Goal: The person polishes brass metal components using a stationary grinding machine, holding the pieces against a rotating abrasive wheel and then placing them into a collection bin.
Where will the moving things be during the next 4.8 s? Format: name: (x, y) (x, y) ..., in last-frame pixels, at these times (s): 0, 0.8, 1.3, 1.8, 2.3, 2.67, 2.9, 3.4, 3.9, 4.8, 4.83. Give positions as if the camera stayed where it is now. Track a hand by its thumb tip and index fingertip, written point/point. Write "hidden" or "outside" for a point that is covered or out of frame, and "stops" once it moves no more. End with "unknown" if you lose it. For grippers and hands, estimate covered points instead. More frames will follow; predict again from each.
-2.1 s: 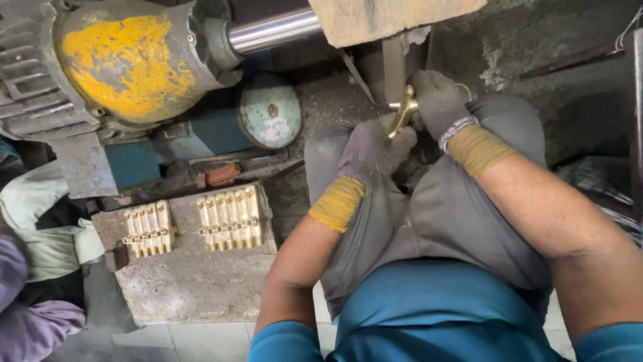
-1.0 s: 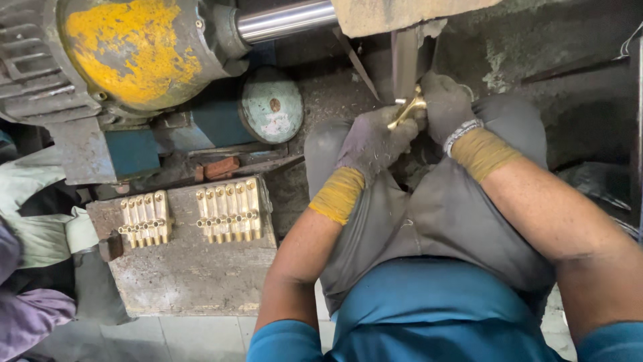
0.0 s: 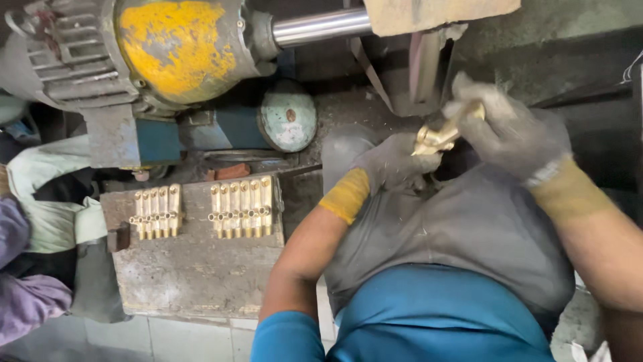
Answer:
brass faucet body: (444, 134) (413, 105) (412, 101) (409, 101) (414, 98) (420, 111) (403, 124) (396, 97) (389, 96) stops
left hand: (433, 165)/(437, 154) (422, 114)/(427, 126) (426, 124)/(426, 120) (423, 122)/(425, 128) (418, 102)/(424, 113) (393, 116)/(406, 116) (384, 132)/(387, 106) (394, 106)/(386, 76) (381, 78)/(390, 94) (388, 96)/(385, 75) (387, 94)/(385, 75)
right hand: (463, 125)/(460, 101) (414, 62)/(423, 75) (427, 52)/(428, 51) (413, 54)/(416, 60) (420, 87)/(414, 75) (445, 123)/(455, 110) (419, 165)/(417, 151) (395, 134)/(394, 134) (387, 133)/(391, 131) (388, 139)/(383, 130) (388, 140)/(380, 128)

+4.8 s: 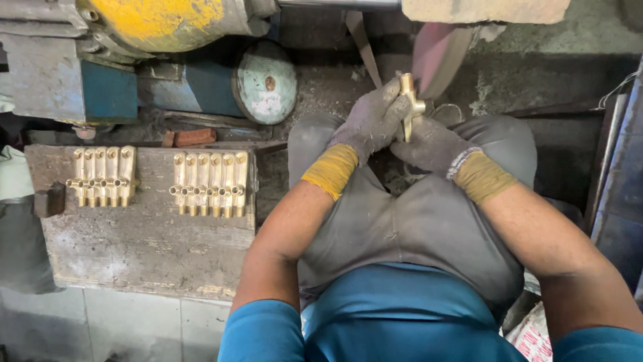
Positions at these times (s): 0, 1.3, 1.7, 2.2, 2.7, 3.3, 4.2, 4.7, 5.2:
brass faucet body: (409, 106) (428, 172) (438, 179) (449, 110) (439, 109) (442, 109) (446, 111) (442, 112) (432, 111)
left hand: (408, 99)/(406, 78) (348, 174)/(335, 147) (395, 167)/(401, 155) (419, 97)/(415, 103) (409, 87)/(408, 96) (412, 93)/(407, 101) (414, 89)/(412, 99) (412, 87)/(405, 99) (409, 91)/(410, 95)
right hand: (396, 146)/(390, 132) (450, 205)/(440, 171) (466, 209)/(453, 178) (460, 123)/(458, 108) (457, 112)/(457, 121) (454, 119)/(453, 110) (459, 121)/(453, 115) (453, 122)/(452, 112) (445, 112)/(449, 123)

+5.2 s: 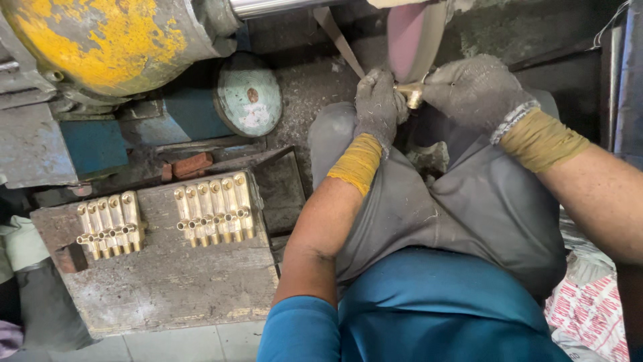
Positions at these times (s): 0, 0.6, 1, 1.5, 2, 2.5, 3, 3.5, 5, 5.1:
brass faucet body: (413, 93) (441, 153) (456, 145) (429, 88) (428, 88) (430, 96) (454, 167) (439, 105) (459, 193) (467, 195)
left hand: (388, 75)/(390, 79) (388, 117)/(377, 81) (393, 118)/(390, 98) (382, 82)/(387, 88) (380, 84)/(385, 80) (383, 84)/(400, 92) (387, 173)/(376, 129) (390, 85)/(394, 85) (421, 146)/(418, 94) (422, 152)/(419, 99)
right hand: (423, 93)/(431, 103) (456, 186)/(464, 156) (463, 155)/(471, 135) (443, 101)/(436, 97) (437, 101)/(432, 94) (443, 120)/(435, 106) (471, 183)/(477, 118) (467, 93)/(462, 70) (466, 223)/(490, 196) (470, 225)/(497, 194)

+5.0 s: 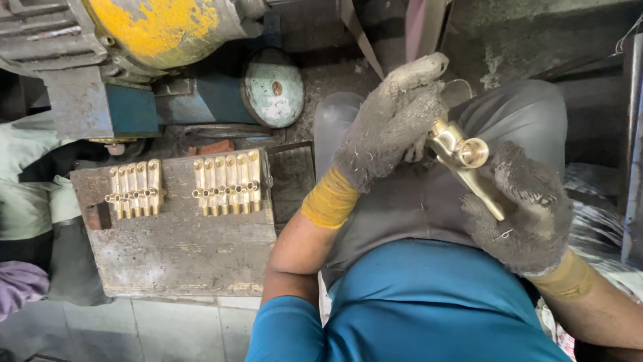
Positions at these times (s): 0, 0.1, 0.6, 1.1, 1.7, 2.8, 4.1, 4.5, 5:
brass faucet body: (465, 164) (473, 167) (476, 184) (468, 188) (434, 84) (457, 77) (442, 76) (439, 76) (435, 77)
left hand: (431, 113)/(433, 67) (431, 118)/(434, 71) (470, 118)/(477, 67) (469, 128)/(478, 77) (412, 93)/(400, 72) (425, 85)/(428, 84) (405, 61)/(409, 64) (401, 57)/(404, 62) (403, 54)/(404, 65)
right hand: (471, 201)/(495, 168) (475, 205)/(503, 169) (451, 234)/(480, 179) (435, 238)/(468, 183) (449, 73)/(443, 70) (478, 71)/(479, 60) (452, 83)/(454, 66) (451, 84)/(453, 68) (456, 73)/(454, 85)

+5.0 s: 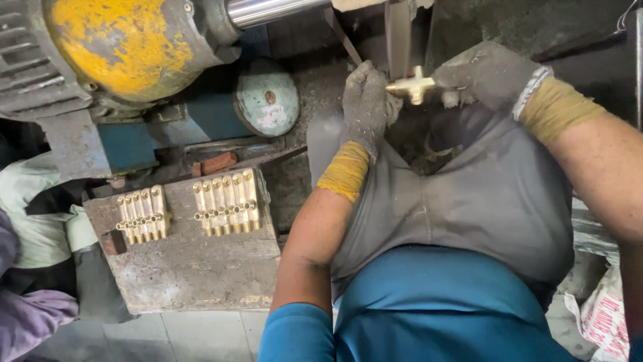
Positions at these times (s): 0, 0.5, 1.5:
brass faucet body: (417, 85) (428, 112) (416, 84)
left hand: (381, 66)/(384, 77) (375, 96)/(379, 82) (383, 67)/(398, 72)
right hand: (437, 80)/(438, 91) (443, 131)/(438, 102) (417, 96)/(429, 89)

